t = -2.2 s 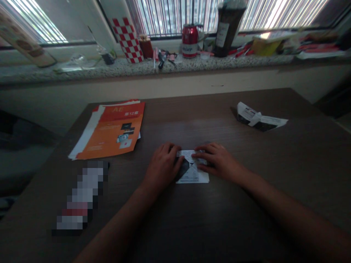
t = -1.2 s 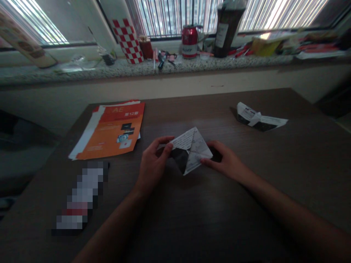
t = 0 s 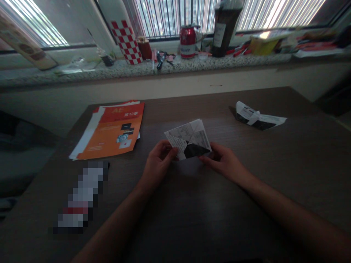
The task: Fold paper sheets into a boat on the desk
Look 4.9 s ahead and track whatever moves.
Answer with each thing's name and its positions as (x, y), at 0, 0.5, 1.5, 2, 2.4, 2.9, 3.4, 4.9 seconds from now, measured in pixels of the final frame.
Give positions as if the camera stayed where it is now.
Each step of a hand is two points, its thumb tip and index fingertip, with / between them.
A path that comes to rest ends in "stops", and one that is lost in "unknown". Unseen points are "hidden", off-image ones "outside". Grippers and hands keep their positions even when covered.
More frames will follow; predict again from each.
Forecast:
printed paper sheet, partly folded: (189, 140) (189, 153) (189, 162) (188, 156) (190, 155) (190, 154) (190, 153) (194, 159)
left hand: (178, 148)/(176, 148) (174, 157)/(178, 155) (178, 174)/(184, 162) (177, 167)/(180, 166) (178, 167)/(179, 166) (179, 158)/(178, 160) (178, 156)/(177, 157) (184, 162)/(181, 160)
right hand: (200, 158)/(199, 153) (209, 154)/(202, 151) (201, 169)/(194, 163) (202, 168)/(197, 165) (202, 161)/(202, 162) (201, 155)/(196, 152) (201, 155)/(192, 151) (197, 159)/(196, 149)

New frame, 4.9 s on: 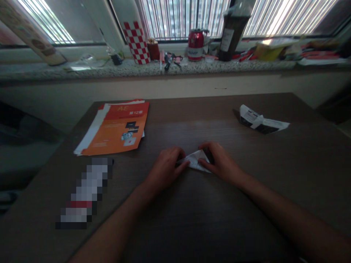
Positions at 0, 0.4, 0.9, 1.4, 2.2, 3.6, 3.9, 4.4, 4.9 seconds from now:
left hand: (187, 162)/(184, 160) (187, 162)/(187, 158) (188, 158)/(188, 157) (188, 158)/(188, 157) (187, 155)/(186, 152) (185, 153)/(186, 152) (191, 158)/(192, 152) stops
right hand: (200, 160)/(200, 150) (201, 160)/(200, 153) (200, 161)/(203, 147) (201, 156)/(202, 156) (206, 151)/(206, 153) (205, 150)/(206, 154) (204, 153)/(204, 157) (203, 154)/(203, 157) (203, 153)/(201, 151)

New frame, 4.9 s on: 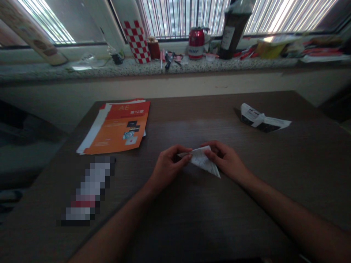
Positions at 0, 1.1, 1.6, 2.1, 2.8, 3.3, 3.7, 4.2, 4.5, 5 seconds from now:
printed paper sheet, partly folded: (203, 159) (199, 165) (196, 160) (196, 165) (194, 158) stops
left hand: (191, 156)/(192, 153) (194, 160)/(193, 159) (191, 158)/(188, 158) (195, 160)/(197, 154) (188, 153)/(189, 147) stops
right hand: (204, 152)/(202, 149) (202, 157)/(204, 165) (205, 155)/(205, 159) (203, 158)/(204, 162) (209, 148)/(206, 154) (211, 146)/(208, 156) (210, 148)/(206, 155) (208, 151)/(205, 160) (213, 145)/(207, 159) (209, 148)/(205, 160)

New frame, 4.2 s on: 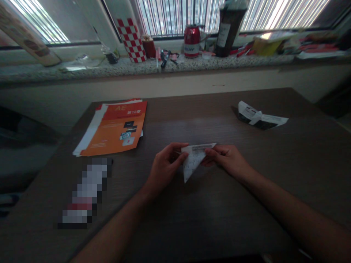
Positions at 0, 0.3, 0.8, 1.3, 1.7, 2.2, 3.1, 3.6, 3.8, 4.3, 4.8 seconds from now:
printed paper sheet, partly folded: (194, 158) (194, 158) (193, 157) (194, 156) (194, 155) (193, 154) (193, 151) (194, 151) (193, 150) (192, 151) (191, 163)
left hand: (187, 154)/(188, 147) (188, 155)/(188, 147) (186, 153)/(188, 145) (188, 154)/(188, 146) (188, 154)/(187, 147) (187, 154)/(186, 147) (187, 153)/(181, 149) (188, 154)/(181, 150) (187, 153)/(181, 148) (190, 156)/(185, 155) (194, 160)/(191, 158)
right hand: (205, 150)/(203, 159) (210, 144)/(205, 158) (206, 147)/(203, 159) (200, 153)/(203, 163) (198, 159)/(200, 166) (197, 160)/(199, 166) (196, 164)/(195, 166) (196, 164)/(198, 168) (197, 164)/(198, 167) (199, 156)/(197, 161) (200, 161)/(202, 167)

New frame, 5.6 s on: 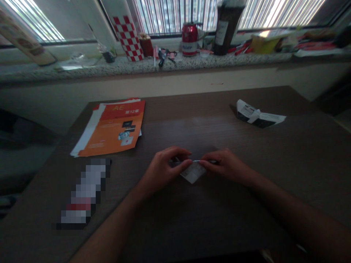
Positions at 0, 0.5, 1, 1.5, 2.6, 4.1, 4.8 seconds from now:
left hand: (191, 162)/(191, 156) (190, 160)/(190, 162) (189, 160)/(189, 161) (189, 162)/(189, 163) (189, 162)/(189, 163) (192, 162)/(191, 164) (190, 161)/(187, 166)
right hand: (200, 164)/(201, 169) (199, 162)/(197, 163) (199, 161)/(196, 164) (200, 161)/(197, 166) (202, 159)/(199, 168) (199, 162)/(199, 163) (201, 161)/(201, 162)

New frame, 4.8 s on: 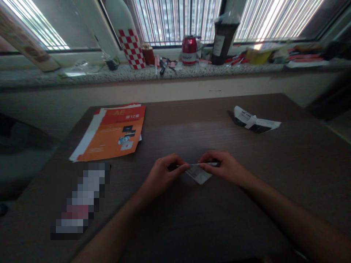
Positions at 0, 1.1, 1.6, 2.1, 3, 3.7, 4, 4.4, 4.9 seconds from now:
printed paper sheet, partly folded: (199, 172) (195, 171) (194, 162) (193, 161) (195, 161) (194, 165) stops
left hand: (189, 166)/(186, 171) (183, 158)/(182, 164) (188, 162)/(188, 157) (190, 166)/(191, 161) (188, 164)/(185, 160) (198, 175)/(193, 161) (198, 174)/(193, 156) (199, 175)/(195, 151) (189, 166)/(190, 150)
right hand: (201, 166)/(200, 167) (201, 166)/(199, 166) (202, 158)/(202, 162) (201, 158)/(199, 160) (201, 160)/(200, 162) (196, 171)/(194, 166) (197, 169)/(194, 165) (196, 171)/(193, 158) (200, 162)/(194, 155)

